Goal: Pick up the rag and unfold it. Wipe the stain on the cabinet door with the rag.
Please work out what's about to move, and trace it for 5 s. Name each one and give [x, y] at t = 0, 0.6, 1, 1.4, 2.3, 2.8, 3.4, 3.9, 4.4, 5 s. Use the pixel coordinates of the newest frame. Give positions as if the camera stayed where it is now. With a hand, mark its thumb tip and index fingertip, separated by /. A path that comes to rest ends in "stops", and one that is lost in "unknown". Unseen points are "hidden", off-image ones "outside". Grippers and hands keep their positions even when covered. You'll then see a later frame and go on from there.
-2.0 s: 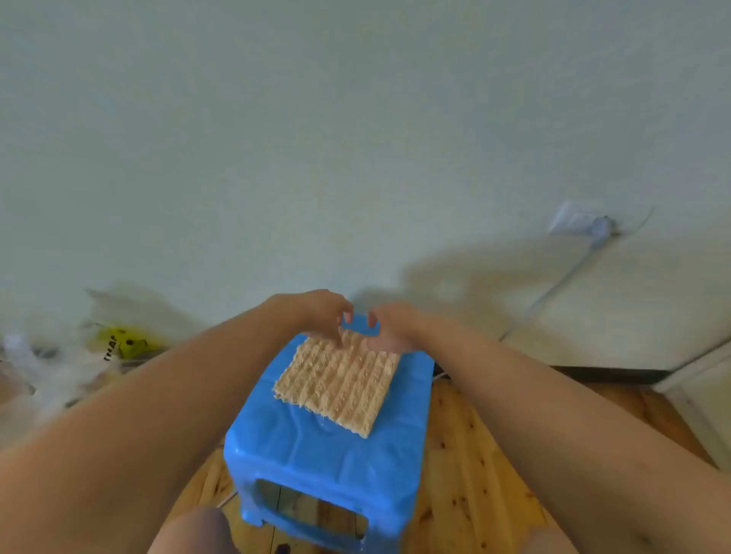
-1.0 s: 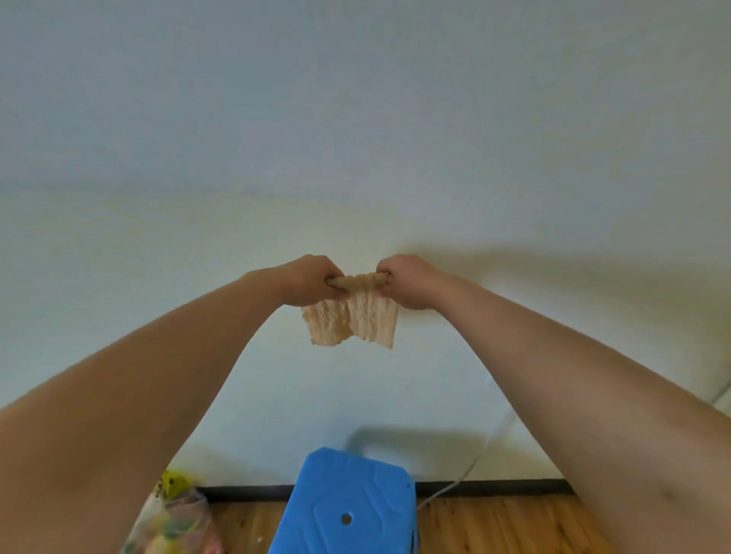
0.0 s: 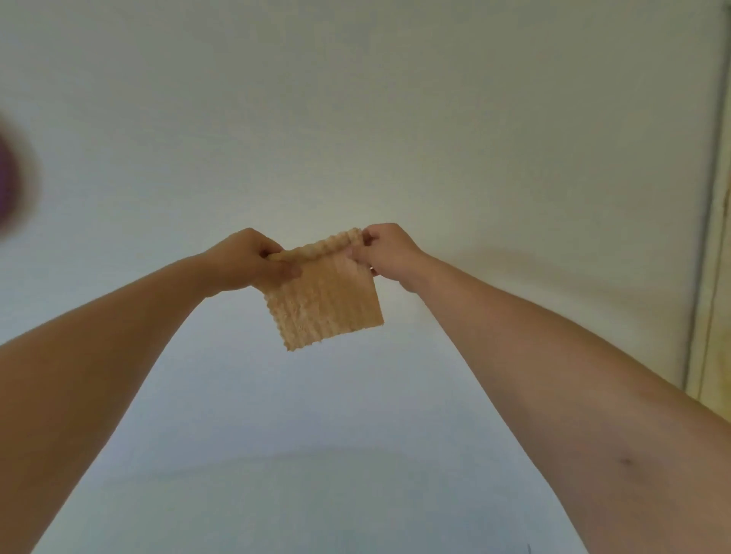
beige textured rag: [323, 291] [317, 284] [425, 295] [598, 283] outside outside outside outside outside outside
left hand: [302, 272]/[284, 281] [300, 245]/[293, 257] [376, 265]/[371, 258] [580, 252]/[570, 250] outside outside outside outside outside outside
right hand: [348, 251]/[353, 255] [356, 239]/[354, 246] [436, 244]/[434, 255] [587, 233]/[592, 239] outside outside outside outside outside outside

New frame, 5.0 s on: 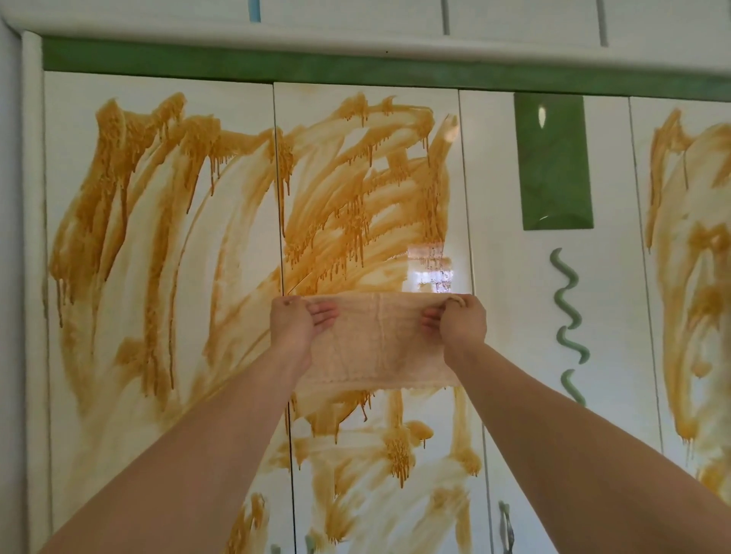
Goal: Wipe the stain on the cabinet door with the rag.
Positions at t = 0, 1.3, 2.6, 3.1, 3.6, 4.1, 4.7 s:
beige textured rag: [378, 339] [418, 309] [351, 124] [316, 212] [329, 353] [401, 384] [391, 167]
left hand: [297, 309]/[300, 295] [422, 309]/[415, 277] [348, 115]/[343, 86] [314, 208]/[308, 177] [329, 361]/[321, 328] [403, 394]/[396, 358] [393, 167]/[383, 134]
right hand: [459, 312]/[443, 302] [429, 297]/[449, 268] [357, 109]/[375, 79] [319, 203]/[325, 172] [336, 352]/[340, 318] [407, 378]/[417, 346] [398, 159]/[413, 128]

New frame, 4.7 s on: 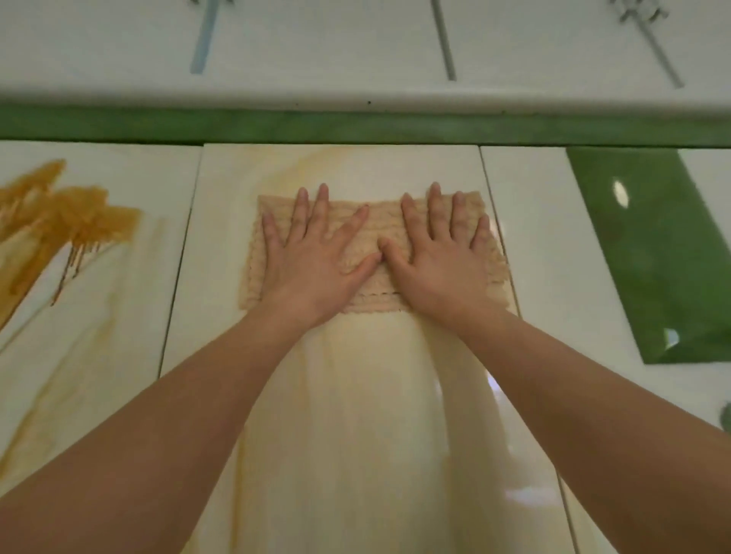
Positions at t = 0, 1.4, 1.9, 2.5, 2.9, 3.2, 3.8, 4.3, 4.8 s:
beige textured rag: [376, 251] outside outside [420, 323] [320, 238] [151, 224] outside outside outside
left hand: [378, 251]/[361, 201] outside outside [409, 318]/[387, 264] [303, 227]/[293, 185] [124, 212]/[127, 168] outside outside outside
right hand: [387, 239]/[411, 193] outside outside [434, 315]/[451, 259] [325, 229]/[352, 184] [145, 217]/[185, 173] outside outside outside

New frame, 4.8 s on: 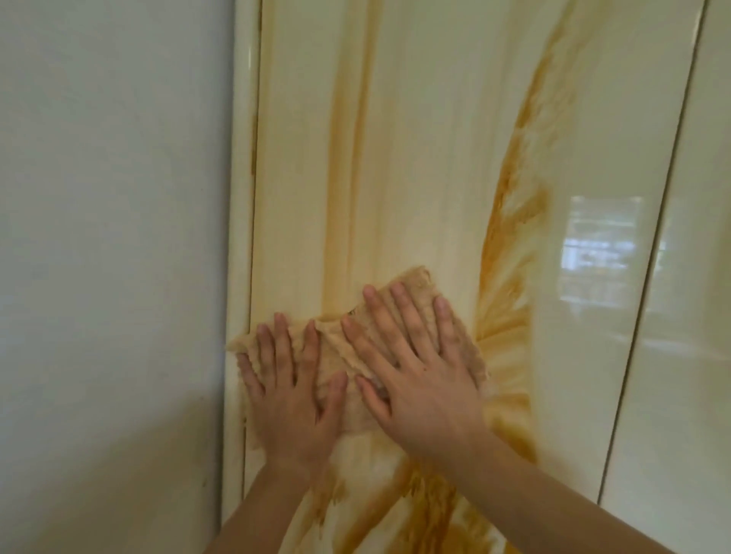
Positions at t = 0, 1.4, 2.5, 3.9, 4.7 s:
beige textured rag: [349, 366] outside [336, 327] outside outside
left hand: [338, 368]/[310, 319] outside [324, 345]/[300, 288] outside outside
right hand: [364, 371]/[355, 314] outside [343, 336]/[354, 273] outside outside

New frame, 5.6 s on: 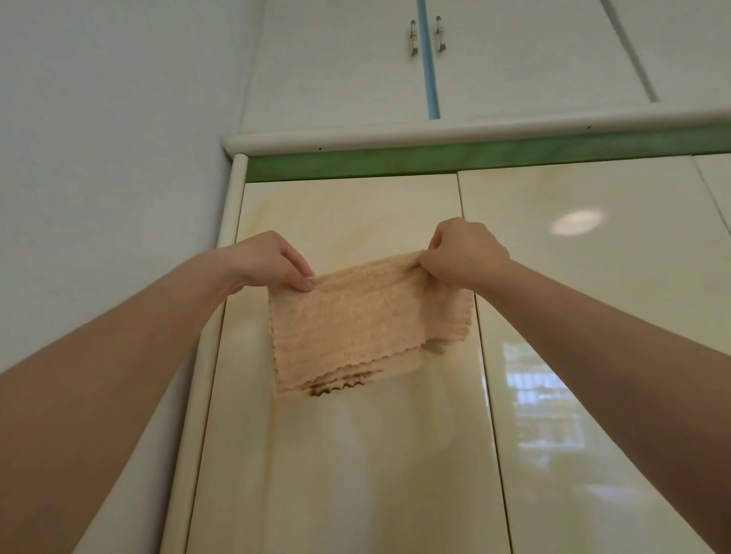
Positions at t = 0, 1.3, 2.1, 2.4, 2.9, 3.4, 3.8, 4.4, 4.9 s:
beige textured rag: [365, 321] [457, 288] [347, 208] [270, 232] [528, 212] outside [563, 282] [264, 326] [446, 340]
left hand: [313, 289]/[315, 285] [437, 254]/[452, 265] [233, 242]/[250, 246] [224, 239]/[238, 246] [360, 253]/[377, 262] [486, 235]/[503, 244] [392, 249]/[410, 257] [219, 290]/[235, 301] [384, 300]/[401, 310]
right hand: [430, 256]/[434, 256] [484, 242]/[451, 263] [301, 194]/[328, 166] [222, 251]/[230, 209] [491, 198]/[500, 168] [699, 223]/[719, 197] [518, 259]/[546, 228] [204, 343]/[215, 304] [409, 346]/[410, 301]

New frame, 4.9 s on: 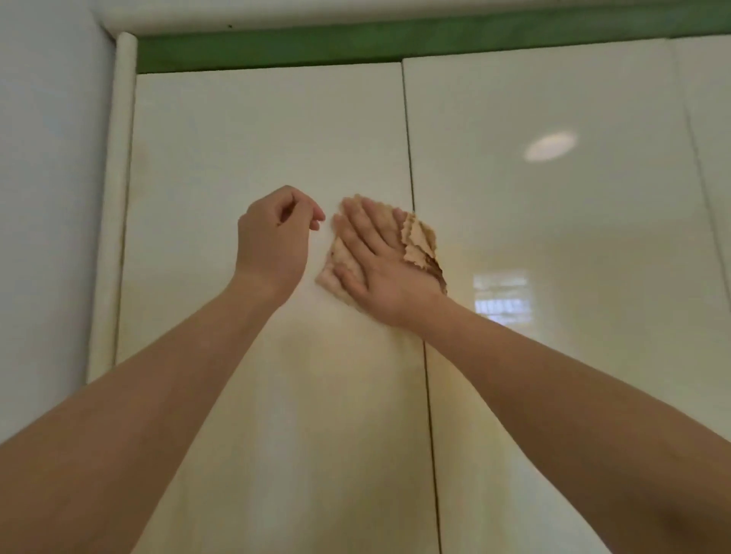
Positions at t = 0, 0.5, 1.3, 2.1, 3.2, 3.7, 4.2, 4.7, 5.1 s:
beige textured rag: [383, 258] outside [271, 337] [490, 386] [362, 448] [168, 544] [545, 502] outside outside
left hand: [301, 211]/[323, 222] [527, 245]/[548, 253] [186, 317]/[201, 319] [406, 338]/[425, 339] [232, 405]/[251, 405] [61, 526]/[76, 524] [390, 489]/[411, 488] [480, 513]/[505, 517] outside
right hand: [342, 266]/[344, 217] [692, 283]/[714, 238] [201, 337]/[222, 285] [448, 396]/[450, 342] [311, 444]/[332, 387] outside/[102, 523] [504, 508]/[495, 450] outside outside

